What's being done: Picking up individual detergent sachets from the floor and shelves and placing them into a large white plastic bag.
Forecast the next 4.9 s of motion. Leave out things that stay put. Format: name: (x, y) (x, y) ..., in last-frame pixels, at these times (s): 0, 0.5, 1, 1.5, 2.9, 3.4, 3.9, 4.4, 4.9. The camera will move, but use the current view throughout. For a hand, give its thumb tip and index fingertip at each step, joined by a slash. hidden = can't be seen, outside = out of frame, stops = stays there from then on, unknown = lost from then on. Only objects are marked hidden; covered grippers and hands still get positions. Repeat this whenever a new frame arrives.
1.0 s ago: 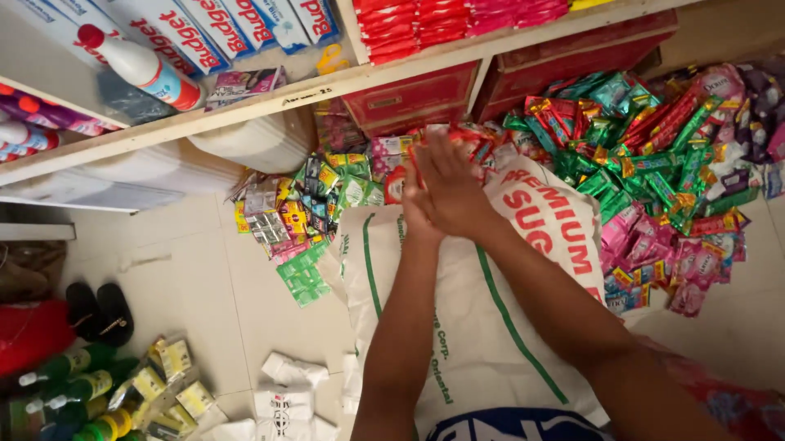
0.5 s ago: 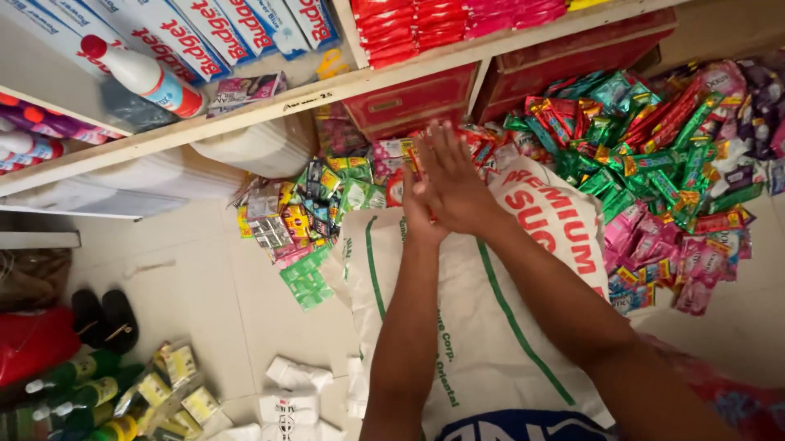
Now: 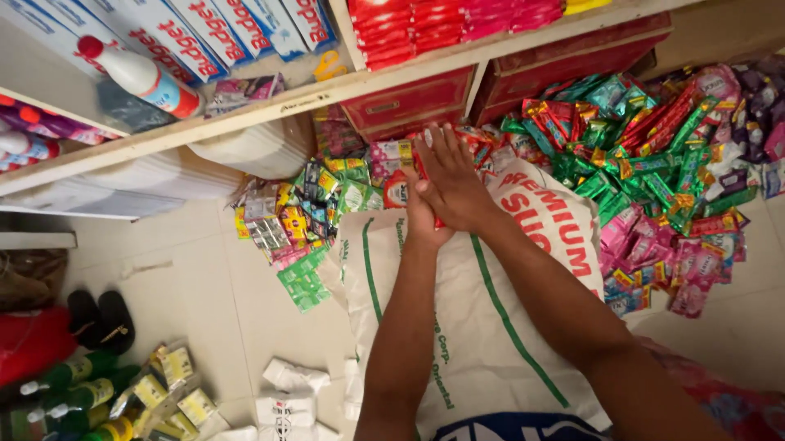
red Surf detergent sachet bundle: (432, 181) (458, 190) (444, 195) (448, 166) (451, 51) outside outside outside outside
left hand: (403, 162)/(439, 140) (405, 170)/(455, 153) (429, 189)/(437, 169) (436, 177)/(440, 179) (431, 77)/(429, 86) (410, 10)/(414, 18) outside (432, 142)/(439, 139) (430, 175)/(434, 175)
right hand: (418, 184)/(418, 136) (481, 124)/(485, 95) (460, 155)/(461, 152) (464, 134)/(466, 140) outside/(474, 5) outside outside outside (478, 6)/outside

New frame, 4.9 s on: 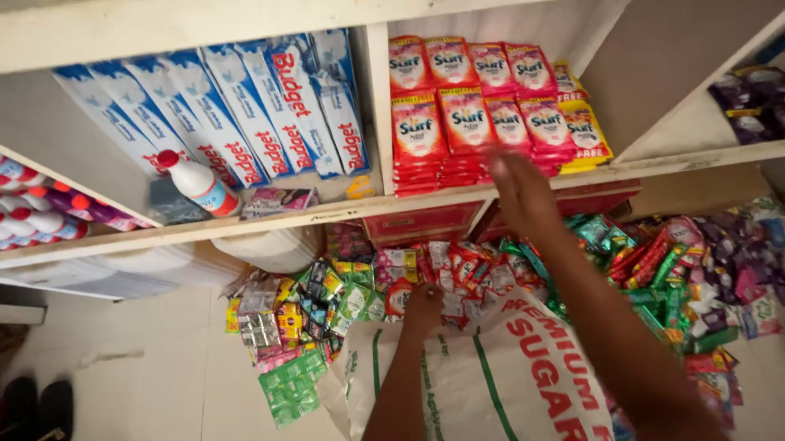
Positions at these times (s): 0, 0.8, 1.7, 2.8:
left hand: (439, 290)/(443, 290) (451, 294)/(453, 295) (464, 289)/(464, 290) (529, 301)/(537, 291)
right hand: (492, 174)/(486, 159) (462, 303)/(462, 303) (530, 314)/(535, 312) (530, 317)/(532, 309)

